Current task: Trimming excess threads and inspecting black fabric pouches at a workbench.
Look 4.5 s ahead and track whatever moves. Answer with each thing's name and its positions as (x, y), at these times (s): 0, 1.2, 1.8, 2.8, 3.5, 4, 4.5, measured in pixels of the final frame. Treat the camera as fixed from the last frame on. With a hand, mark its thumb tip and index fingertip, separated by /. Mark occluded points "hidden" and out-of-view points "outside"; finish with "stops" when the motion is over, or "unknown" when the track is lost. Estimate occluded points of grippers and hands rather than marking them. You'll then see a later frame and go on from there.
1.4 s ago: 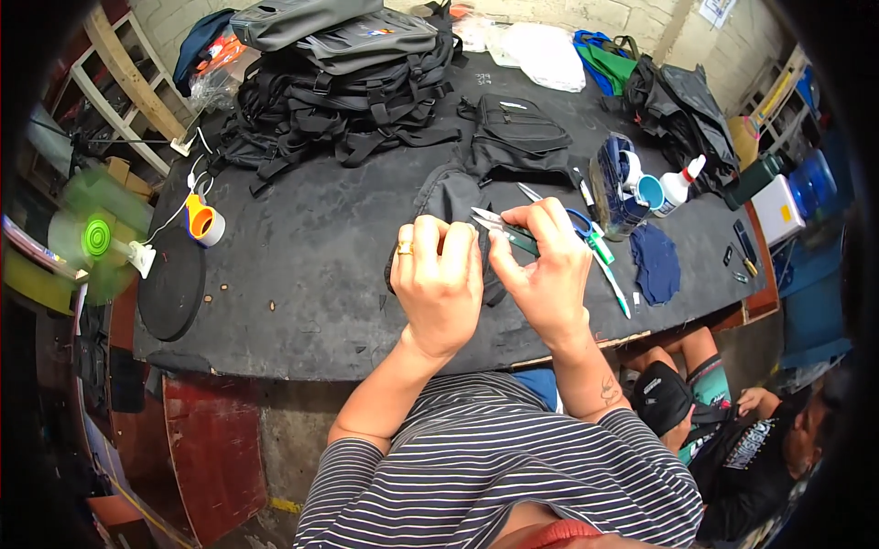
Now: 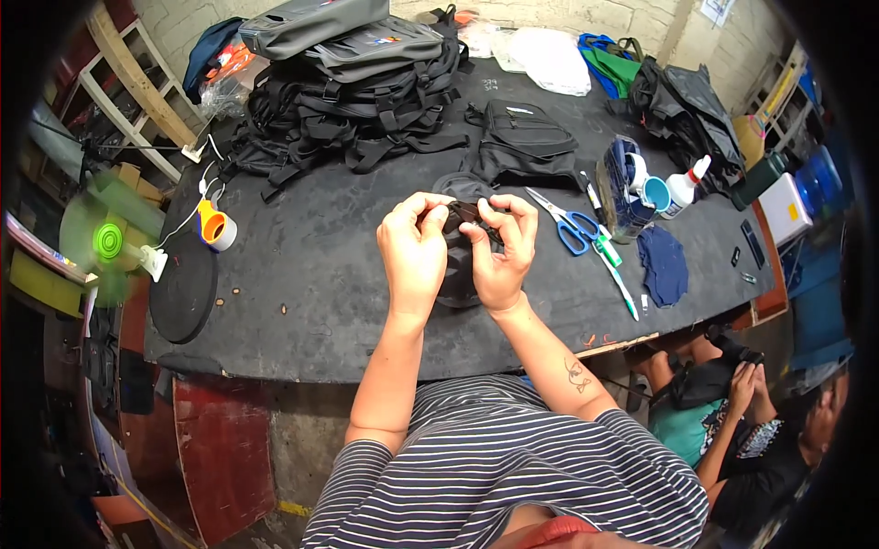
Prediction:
black fabric pouch: (461, 240) (639, 273) (714, 238) (710, 228) (710, 228) hidden hidden
dark gray-black fabric pouch: (695, 102) (695, 102) (695, 102) (695, 102) (697, 99) (718, 120) (734, 115)
left hand: (437, 208)/(445, 202) (466, 255)/(464, 238) (472, 279)/(471, 262) (465, 279)/(459, 255) (461, 282)/(455, 262) unknown
right hand: (471, 222)/(482, 206) (716, 300)/(705, 283) (730, 264)/(723, 271) (673, 109)/(673, 109) (694, 101)/(698, 117) (735, 149)/(743, 173) (753, 145)/(755, 175)

